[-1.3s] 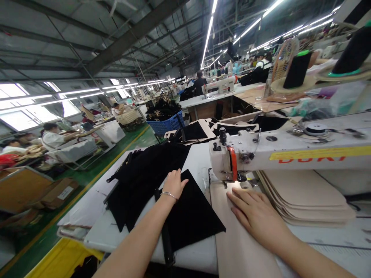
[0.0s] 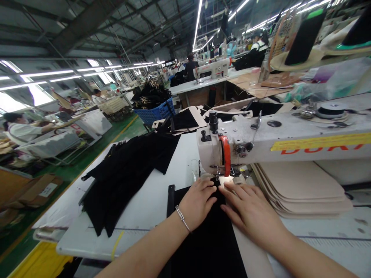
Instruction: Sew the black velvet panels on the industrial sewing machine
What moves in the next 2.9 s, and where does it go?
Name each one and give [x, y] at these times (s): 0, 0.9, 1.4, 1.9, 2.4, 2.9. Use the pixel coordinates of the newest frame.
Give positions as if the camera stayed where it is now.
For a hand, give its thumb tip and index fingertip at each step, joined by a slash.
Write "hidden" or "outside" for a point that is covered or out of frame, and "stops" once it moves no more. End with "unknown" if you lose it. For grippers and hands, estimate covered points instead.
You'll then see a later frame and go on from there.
beige fabric panel: [249, 249] [245, 233] [243, 228] [236, 206] [231, 191] [228, 182]
black velvet zipper panel: [208, 239] [199, 226] [195, 217] [198, 197] [192, 178] [190, 163]
left hand: [217, 199]/[220, 191] outside [225, 235]/[232, 213] [223, 257]/[233, 249] [219, 219]/[225, 217] [215, 195]/[219, 195]

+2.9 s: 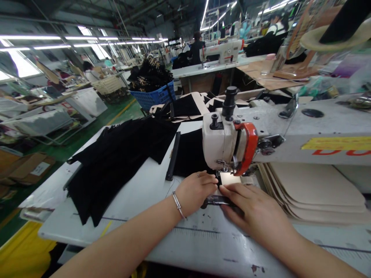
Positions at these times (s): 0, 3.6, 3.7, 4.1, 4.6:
beige fabric panel: [316, 185] [237, 253] [232, 245] [230, 237] [225, 226]
left hand: [214, 191]/[218, 191] [219, 208]/[227, 197] [217, 199]/[225, 191] [216, 191]/[224, 185] [197, 177]/[203, 171]

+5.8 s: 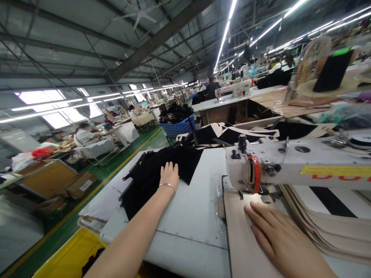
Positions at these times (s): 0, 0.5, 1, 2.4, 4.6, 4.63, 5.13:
beige fabric panel: [249, 243] [254, 254] [262, 263] outside [265, 227] [264, 225] [259, 211]
black velvet zipper panel: [159, 166] [206, 206] [199, 233] [235, 249] [223, 205] [224, 204] [220, 188]
left hand: [182, 175]/[185, 168] [212, 209]/[212, 213] [204, 187]/[198, 184] [241, 216]/[246, 209] [253, 270]/[261, 266] [253, 267]/[260, 263] [246, 231]/[253, 231]
right hand: [255, 233]/[247, 210] [253, 226]/[245, 207] [253, 224]/[245, 206] [253, 229]/[246, 208] unknown

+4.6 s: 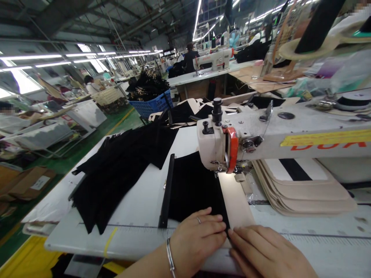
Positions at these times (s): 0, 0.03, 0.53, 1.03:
beige fabric panel: [235, 202] [235, 201] [231, 187] [227, 177]
black velvet zipper panel: [194, 189] [194, 189] [191, 172] [188, 157]
left hand: [222, 246]/[230, 239] [222, 243]/[229, 237] [217, 210]/[224, 208] [215, 188]/[218, 188]

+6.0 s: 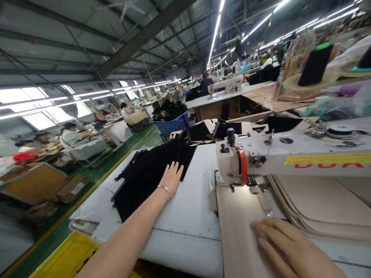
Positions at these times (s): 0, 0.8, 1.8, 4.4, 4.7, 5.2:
beige fabric panel: [243, 236] [250, 246] [272, 266] [253, 216] [250, 207] [246, 196]
black velvet zipper panel: [158, 166] [200, 215] [223, 244] [214, 201] [212, 188] [208, 175]
left hand: [179, 179]/[186, 168] [200, 177]/[196, 175] [229, 190]/[227, 191] [244, 261]/[251, 256] [239, 235]/[245, 235] [232, 209]/[240, 209]
right hand: [266, 247]/[254, 227] [245, 217]/[236, 200] [242, 219]/[237, 196] unknown

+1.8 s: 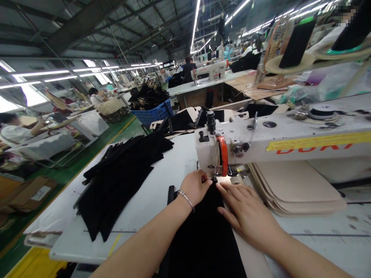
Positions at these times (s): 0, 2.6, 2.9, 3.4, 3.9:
beige fabric panel: [249, 251] [233, 205] [230, 196] [227, 185] [224, 180]
black velvet zipper panel: [204, 236] [195, 194] [193, 180] [188, 167] [188, 155]
left hand: [210, 181]/[208, 181] [223, 252]/[231, 245] [219, 226]/[225, 224] [213, 200]/[220, 199] [211, 183]/[216, 183]

